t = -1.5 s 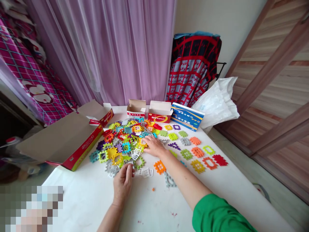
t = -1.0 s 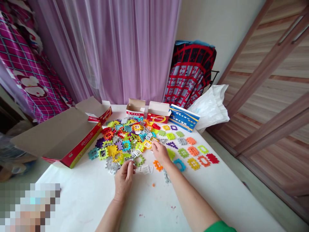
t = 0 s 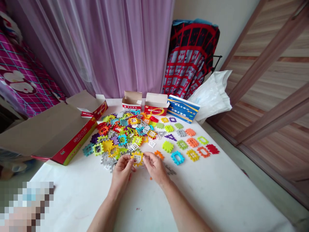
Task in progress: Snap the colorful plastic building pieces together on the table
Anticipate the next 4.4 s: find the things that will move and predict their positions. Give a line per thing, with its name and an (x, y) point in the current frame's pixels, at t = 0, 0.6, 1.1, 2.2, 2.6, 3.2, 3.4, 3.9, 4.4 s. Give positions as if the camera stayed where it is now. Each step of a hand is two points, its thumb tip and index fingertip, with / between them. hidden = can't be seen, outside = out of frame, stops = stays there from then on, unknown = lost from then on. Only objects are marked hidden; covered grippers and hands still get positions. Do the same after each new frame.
left hand: (135, 157)/(131, 158) (139, 160)/(136, 154) (139, 160)/(136, 157) (138, 159)/(138, 164) (138, 165)/(136, 169) (142, 163)/(137, 171) (143, 161)/(138, 172) (140, 159)/(140, 166) (139, 162)/(137, 168)

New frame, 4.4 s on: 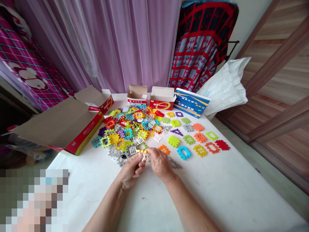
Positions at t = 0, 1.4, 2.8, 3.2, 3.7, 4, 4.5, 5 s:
yellow frame piece with white window: (143, 154) (154, 157) (152, 157) (153, 154) (154, 156) (156, 157) (155, 159) (152, 157)
left hand: (144, 155)/(142, 160) (155, 157)/(153, 156) (151, 156)/(152, 160) (153, 158)/(153, 158) (156, 159)/(153, 159) (156, 160)/(154, 161) (156, 160)/(156, 160) (155, 159)/(152, 158)
right hand: (150, 154)/(143, 151) (160, 157)/(151, 149) (152, 147)/(152, 153) (154, 152)/(152, 150) (158, 156)/(157, 155) (160, 156)/(158, 154) (160, 157)/(157, 155) (157, 160)/(157, 156)

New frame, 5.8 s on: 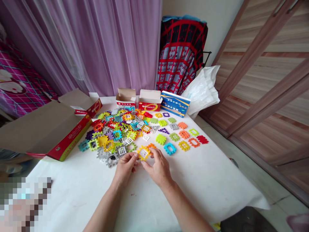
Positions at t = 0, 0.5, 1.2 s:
yellow frame piece with white window: (143, 153) (153, 151) (201, 152)
left hand: (139, 154)/(138, 156) (133, 150)/(134, 152) (132, 151)/(133, 151)
right hand: (144, 161)/(148, 149) (154, 156)/(159, 149) (201, 157)/(206, 153)

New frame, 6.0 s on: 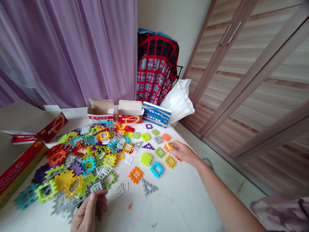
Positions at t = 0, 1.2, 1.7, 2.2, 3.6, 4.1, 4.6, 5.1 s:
yellow frame piece with white window: (169, 147) (169, 132) (140, 127) stops
solid yellow square piece: hidden hidden hidden hidden (121, 168) (114, 188) (118, 189) (157, 163)
right hand: (168, 152)/(167, 145) (166, 138)/(168, 132) (138, 130)/(142, 125) (141, 131)/(140, 133) (124, 168)/(126, 168) (118, 192)/(119, 176) (124, 197)/(123, 183) (157, 173)/(160, 165)

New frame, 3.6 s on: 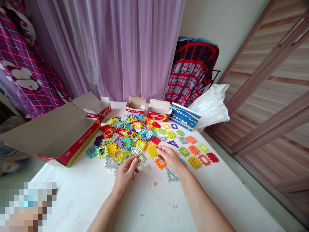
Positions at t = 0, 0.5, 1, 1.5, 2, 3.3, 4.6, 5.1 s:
solid yellow square piece: (152, 150) (147, 162) (150, 164) (184, 156) (193, 158) (197, 162) (173, 142) (171, 144)
left hand: (138, 159)/(139, 158) (143, 162)/(141, 167) (145, 163)/(144, 167) (115, 153)/(119, 154) (113, 152)/(117, 154) (108, 151)/(113, 153) (102, 150)/(108, 152) (102, 150)/(108, 152)
right hand: (155, 150)/(154, 151) (149, 166)/(150, 155) (153, 172)/(153, 161) (182, 163)/(184, 158) (191, 162)/(193, 159) (199, 169)/(196, 167) (174, 143)/(175, 147) (173, 147)/(172, 144)

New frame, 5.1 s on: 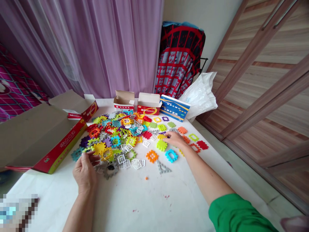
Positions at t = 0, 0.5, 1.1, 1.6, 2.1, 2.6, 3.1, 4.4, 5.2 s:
gray square piece: (111, 169) (111, 169) (111, 169) (111, 169) (111, 169) (111, 169) (128, 161) (135, 158) (148, 148)
left hand: (86, 152)/(94, 153) (85, 152)/(94, 153) (85, 152)/(93, 153) (81, 153)/(90, 153) (83, 152)/(92, 153) (79, 153)/(89, 153) (100, 152)/(107, 153) (130, 159)/(131, 160) (134, 174)/(134, 164)
right hand: (164, 139)/(164, 137) (165, 137)/(163, 136) (167, 133)/(165, 134) (148, 155)/(144, 155) (141, 166)/(139, 161) (119, 165)/(119, 151) (136, 155)/(133, 154) (139, 158)/(139, 151) (150, 150)/(152, 149)

